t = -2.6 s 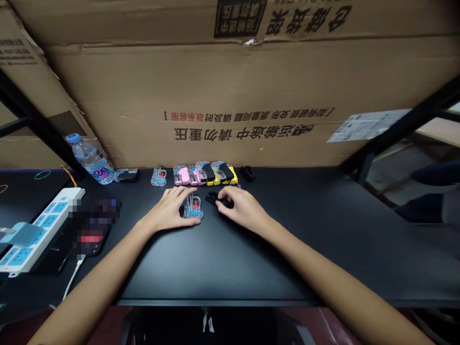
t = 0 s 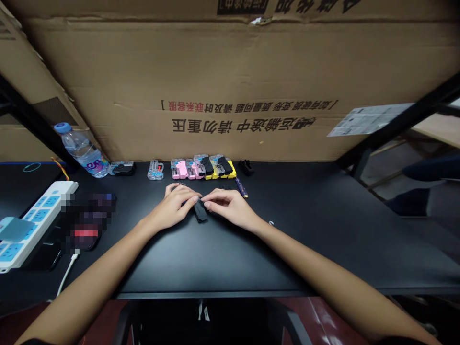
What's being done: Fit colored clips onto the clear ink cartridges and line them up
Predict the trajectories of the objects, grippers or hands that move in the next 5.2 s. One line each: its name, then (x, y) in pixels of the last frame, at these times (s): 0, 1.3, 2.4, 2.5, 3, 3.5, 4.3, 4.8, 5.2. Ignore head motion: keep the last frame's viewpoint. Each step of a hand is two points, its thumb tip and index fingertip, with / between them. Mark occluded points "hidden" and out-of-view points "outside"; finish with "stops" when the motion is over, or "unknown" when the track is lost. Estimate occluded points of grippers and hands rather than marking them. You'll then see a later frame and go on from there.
black plastic clip: (201, 211) (203, 210) (201, 201) (200, 199) (200, 202) stops
left hand: (196, 198)/(203, 199) (200, 200)/(206, 197) (204, 214)/(206, 185) (203, 213)/(204, 186) (203, 216)/(202, 191) (203, 215)/(203, 191) stops
right hand: (203, 204)/(200, 201) (202, 202)/(210, 198) (204, 201)/(199, 187) (210, 194)/(204, 185) (231, 190)/(233, 193) (220, 207)/(223, 204) (206, 206)/(209, 203) (203, 206)/(207, 196) (203, 206)/(210, 199)

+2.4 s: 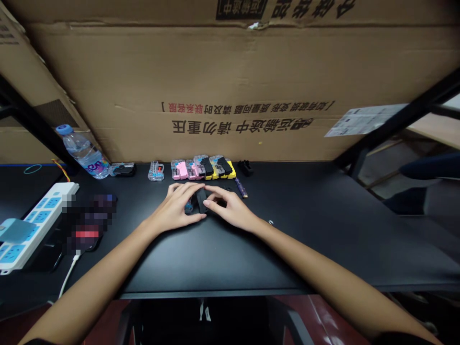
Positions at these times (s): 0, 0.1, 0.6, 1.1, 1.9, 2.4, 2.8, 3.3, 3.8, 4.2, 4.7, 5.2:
clear cartridge with blue and red insides: (189, 206) (188, 206) (189, 205) (189, 205) (189, 206) (190, 205) (190, 207) (190, 206) (188, 205) (184, 199) (191, 201) (193, 196)
black plastic clip: (202, 201) (201, 199) (201, 203) (201, 203) (202, 204) (201, 203) (202, 205) (202, 204) (202, 203) (214, 202) (214, 197) (211, 200)
left hand: (205, 214)/(207, 185) (204, 214)/(205, 186) (203, 216)/(203, 191) (204, 215)/(204, 192) (203, 215)/(204, 191) (203, 215)/(205, 192) (204, 215)/(207, 192) (205, 215)/(208, 192) (202, 216)/(205, 189) (191, 211)/(192, 185) (198, 220)/(200, 187) (202, 209)/(195, 177)
right hand: (205, 201)/(200, 188) (211, 195)/(205, 185) (231, 191)/(233, 194) (221, 207)/(223, 204) (207, 206)/(210, 204) (204, 206)/(208, 197) (204, 207)/(211, 199) (203, 208)/(212, 201) (207, 201)/(209, 202) (218, 204)/(205, 198) (211, 201)/(210, 196) (209, 196)/(210, 200)

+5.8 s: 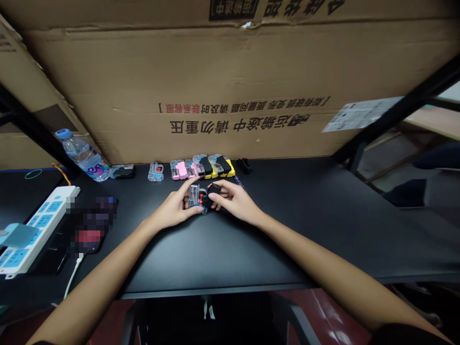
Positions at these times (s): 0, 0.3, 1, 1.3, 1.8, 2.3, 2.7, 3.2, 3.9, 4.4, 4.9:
clear cartridge with blue and red insides: (196, 197) (197, 197) (196, 196) (196, 196) (197, 197) (199, 197) (202, 199) (195, 179) stops
black plastic clip: (213, 194) (212, 194) (209, 196) (209, 195) (210, 195) (211, 191) (210, 189) (208, 185) (208, 190) (206, 190) (213, 185)
left hand: (203, 209)/(199, 177) (203, 208)/(199, 178) (204, 208)/(199, 177) (204, 209)/(199, 178) (202, 207)/(199, 180) (199, 200)/(196, 174) (197, 197)/(200, 186) (197, 189)/(190, 198) (202, 196)/(194, 201) (201, 196)/(194, 202) (190, 185)/(186, 197)
right hand: (208, 196)/(208, 189) (208, 194)/(208, 190) (205, 198)/(208, 194) (205, 196)/(208, 195) (204, 201)/(204, 189) (207, 195)/(207, 182) (214, 185)/(207, 181) (213, 186)/(213, 193) (205, 196)/(210, 203) (206, 194)/(210, 200) (218, 182)/(221, 192)

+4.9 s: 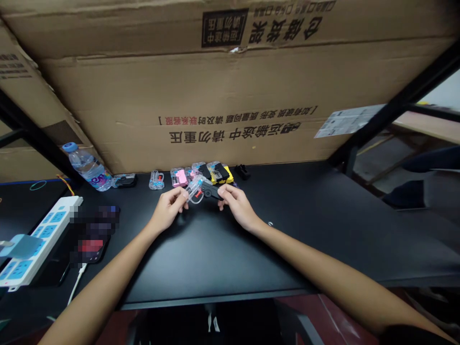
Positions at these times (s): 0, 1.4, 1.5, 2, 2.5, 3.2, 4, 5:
clear cartridge with blue and red insides: (196, 189) (199, 189) (194, 186) (197, 185) (197, 188) (194, 183) (181, 175) (181, 171)
black plastic clip: (212, 192) (214, 189) (208, 186) (213, 186) (207, 194) (201, 189) (188, 177) (187, 173)
left hand: (190, 193)/(186, 205) (200, 200)/(194, 208) (198, 198)/(192, 207) (194, 197)/(189, 204) (200, 202)/(195, 210) (194, 192)/(193, 203) (184, 177)/(185, 191) (182, 185)/(183, 187)
right hand: (216, 189)/(220, 199) (208, 201)/(209, 200) (211, 198)/(211, 200) (217, 188)/(219, 198) (207, 200)/(214, 210) (203, 204)/(204, 215) (203, 209)/(202, 217) (212, 198)/(208, 196)

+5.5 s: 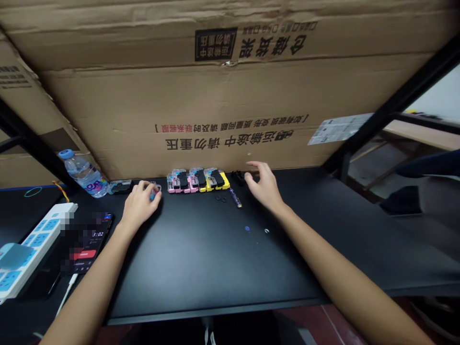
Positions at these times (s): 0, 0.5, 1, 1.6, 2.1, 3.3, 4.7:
clear cartridge with blue and red insides: (153, 191) (173, 206) (164, 199) stops
black plastic clip: (240, 178) (244, 167) (200, 208) (196, 215) (195, 216) (194, 212) (196, 217)
left hand: (160, 193)/(157, 194) (175, 198)/(174, 202) (204, 224)/(199, 193) (200, 227)/(200, 203) (202, 231)/(197, 203) (199, 226)/(197, 201) (201, 229)/(202, 203)
right hand: (246, 174)/(245, 165) (248, 169)/(249, 168) (203, 210)/(206, 199) (227, 188)/(224, 188) (225, 202)/(222, 201) (221, 208)/(217, 209) (199, 212)/(201, 209)

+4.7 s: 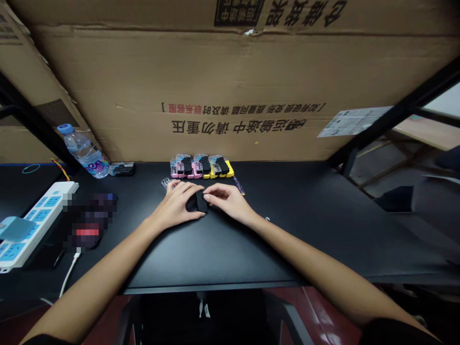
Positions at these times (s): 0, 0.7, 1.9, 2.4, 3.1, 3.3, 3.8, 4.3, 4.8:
right hand: (204, 197)/(205, 194) (206, 194)/(207, 193) (221, 184)/(217, 183) (213, 198)/(210, 201) (208, 201)/(204, 198) (210, 204)/(207, 201) (206, 203)/(207, 199) (202, 204)/(205, 196) (203, 202)/(210, 194)

